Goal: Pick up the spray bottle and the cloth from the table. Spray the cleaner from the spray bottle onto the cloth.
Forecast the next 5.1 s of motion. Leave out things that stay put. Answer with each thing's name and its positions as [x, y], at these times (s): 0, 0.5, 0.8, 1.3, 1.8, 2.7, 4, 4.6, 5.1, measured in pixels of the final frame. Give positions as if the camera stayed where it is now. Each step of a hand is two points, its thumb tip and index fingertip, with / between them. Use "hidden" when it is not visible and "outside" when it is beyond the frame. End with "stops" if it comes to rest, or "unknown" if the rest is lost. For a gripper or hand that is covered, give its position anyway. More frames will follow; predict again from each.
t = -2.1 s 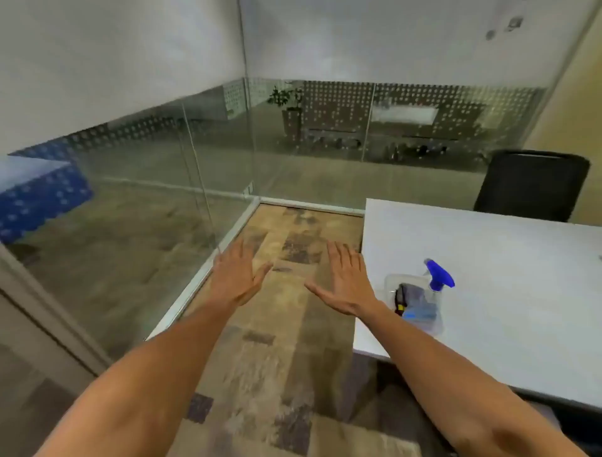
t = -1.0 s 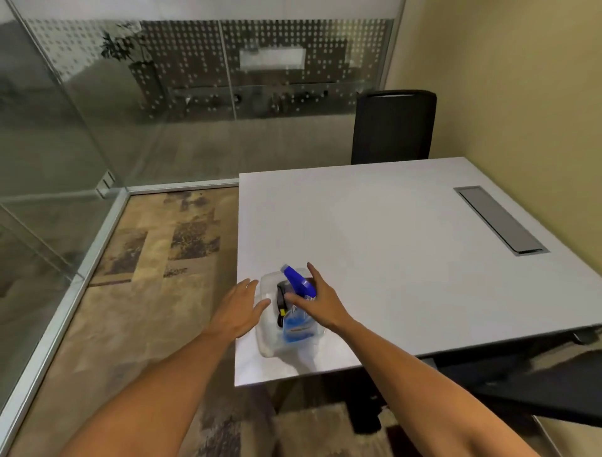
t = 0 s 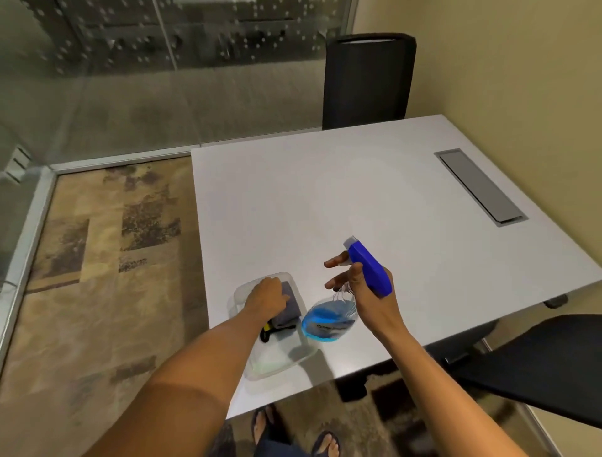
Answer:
spray bottle of blue cleaner: [340, 302] [364, 318] [367, 331] [380, 362] [374, 386] [341, 376] [350, 359] [346, 359] [338, 360]
grey and yellow cloth: [284, 312] [283, 322] [279, 323] [269, 308] [258, 299] [258, 285] [263, 286] [260, 280] [251, 276]
left hand: [287, 294]/[277, 289] [293, 301]/[276, 299] [284, 300]/[281, 303] [264, 314]/[264, 292] [241, 288]/[250, 285] [237, 264]/[245, 261] [245, 263]/[253, 259] [239, 259]/[249, 257] [227, 253]/[240, 251]
right hand: [359, 253]/[335, 260] [366, 274]/[351, 279] [365, 280]/[348, 287] [356, 295]/[340, 298] [317, 313]/[317, 324] [281, 289]/[298, 301] [293, 269]/[309, 290] [284, 276]/[301, 289] [295, 274]/[298, 290]

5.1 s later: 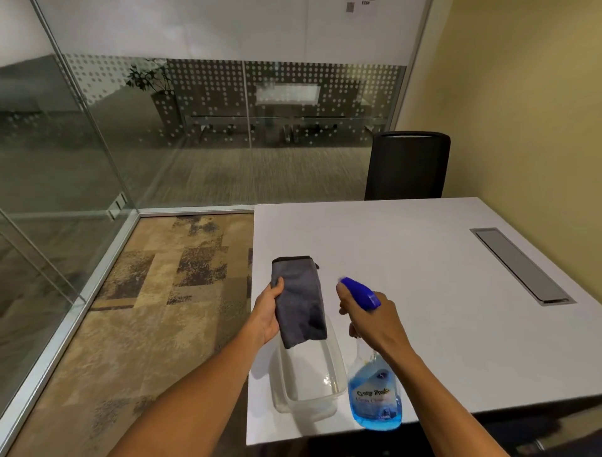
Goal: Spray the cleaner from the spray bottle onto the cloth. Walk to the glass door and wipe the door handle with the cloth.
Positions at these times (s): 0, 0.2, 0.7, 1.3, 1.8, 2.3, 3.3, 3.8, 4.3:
spray bottle of blue cleaner: [371, 369] [355, 345] [325, 348] [321, 367] [322, 365] [322, 365] hidden hidden hidden
grey and yellow cloth: [299, 301] [293, 300] [269, 312] [263, 333] [245, 353] [143, 418] outside outside outside
left hand: [284, 278]/[292, 280] [278, 279]/[286, 281] [254, 289]/[262, 291] [244, 313]/[250, 311] [222, 334]/[236, 333] [110, 395]/[131, 390] outside outside unknown
right hand: [343, 286]/[341, 306] [347, 279]/[340, 289] [317, 310]/[312, 304] [305, 343]/[308, 324] [338, 373]/[359, 346] [140, 410]/[175, 358] outside unknown

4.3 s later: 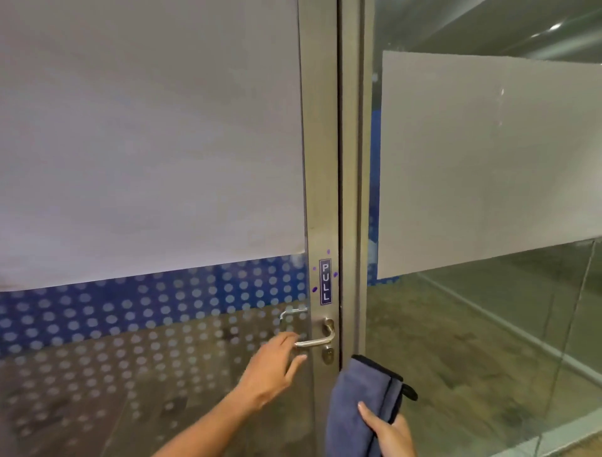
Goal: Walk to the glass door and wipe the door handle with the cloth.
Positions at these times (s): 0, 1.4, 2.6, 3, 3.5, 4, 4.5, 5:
grey and yellow cloth: [363, 407] [336, 257] [338, 316] [349, 273] [329, 294] [350, 324] [332, 286] [336, 323]
left hand: [305, 352]/[301, 331] [304, 250]/[306, 215] [304, 251]/[308, 216] [305, 253]/[308, 216] stops
right hand: [355, 410]/[358, 411] [331, 282]/[319, 244] [344, 327]/[319, 313] [358, 300]/[356, 263] [337, 317]/[333, 287] [356, 318]/[336, 303] [331, 299]/[317, 277] [333, 327]/[312, 320]

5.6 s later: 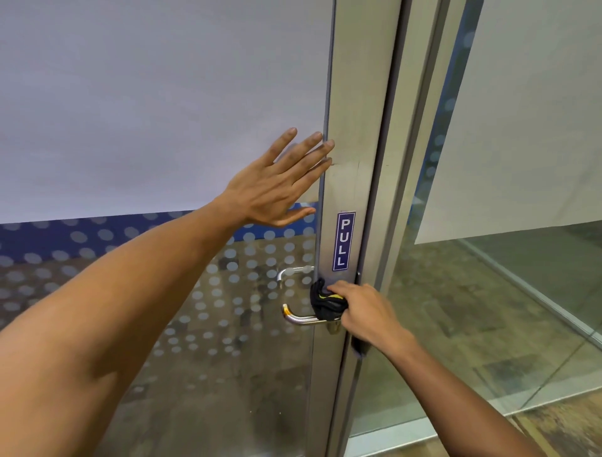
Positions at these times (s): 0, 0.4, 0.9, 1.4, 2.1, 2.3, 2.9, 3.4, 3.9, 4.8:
grey and yellow cloth: [337, 307] [340, 325] [310, 331] [299, 331] [299, 326] [299, 328] [335, 340] [309, 333] [309, 334] [281, 317]
right hand: [349, 309]/[325, 286] [354, 345]/[324, 298] [290, 308]/[314, 313] [269, 298]/[292, 307] [262, 319]/[279, 320] [260, 319]/[282, 323] [361, 305]/[347, 316] [288, 360]/[302, 301] [289, 344]/[305, 311] [265, 320]/[265, 322]

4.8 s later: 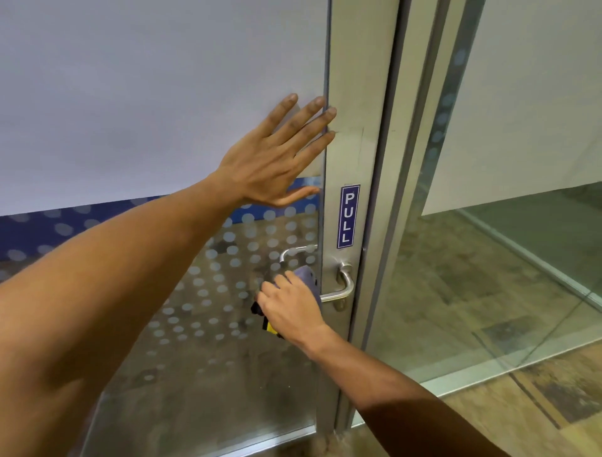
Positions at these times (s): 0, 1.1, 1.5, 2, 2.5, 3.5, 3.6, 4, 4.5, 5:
grey and yellow cloth: [287, 300] [287, 317] [270, 377] [331, 300] [285, 321] [376, 298] [368, 272] [348, 271] [356, 293] [331, 258]
right hand: [271, 303]/[271, 305] [260, 325]/[259, 307] [288, 353]/[278, 361] [349, 283]/[339, 285] [296, 310]/[292, 310] [393, 283]/[392, 278] [376, 262]/[383, 246] [332, 289]/[334, 258] [343, 279]/[332, 274] [326, 261]/[333, 238]

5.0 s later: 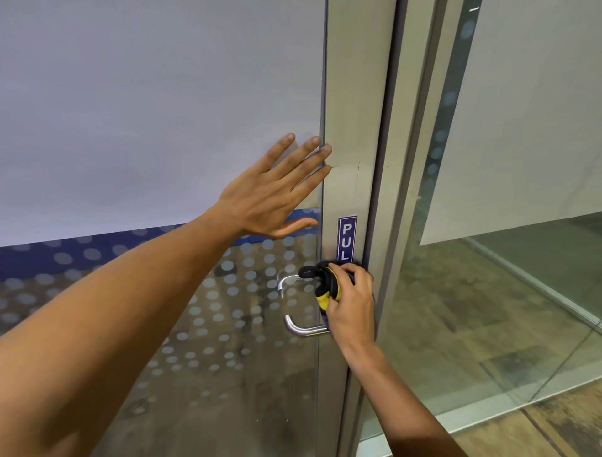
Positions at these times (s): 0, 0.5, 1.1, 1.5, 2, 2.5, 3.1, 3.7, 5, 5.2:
grey and yellow cloth: [328, 287] [328, 332] [349, 332] [270, 375] [349, 302] [317, 315] [319, 332] [347, 277] [293, 363] [321, 402]
left hand: [319, 216]/[326, 152] [321, 217]/[329, 152] [319, 216]/[327, 151] [319, 219]/[328, 154] [319, 216]/[326, 152] [319, 218]/[334, 158] [319, 217]/[334, 158] [319, 217]/[333, 157] [320, 222]/[334, 160] [319, 226]/[333, 166]
right hand: [324, 290]/[330, 267] [324, 317]/[310, 312] [367, 317]/[367, 308] [282, 349]/[284, 347] [355, 292]/[364, 279] [324, 297]/[319, 288] [320, 304]/[324, 268] [352, 265]/[365, 247] [306, 356]/[304, 348] [344, 379]/[337, 368]

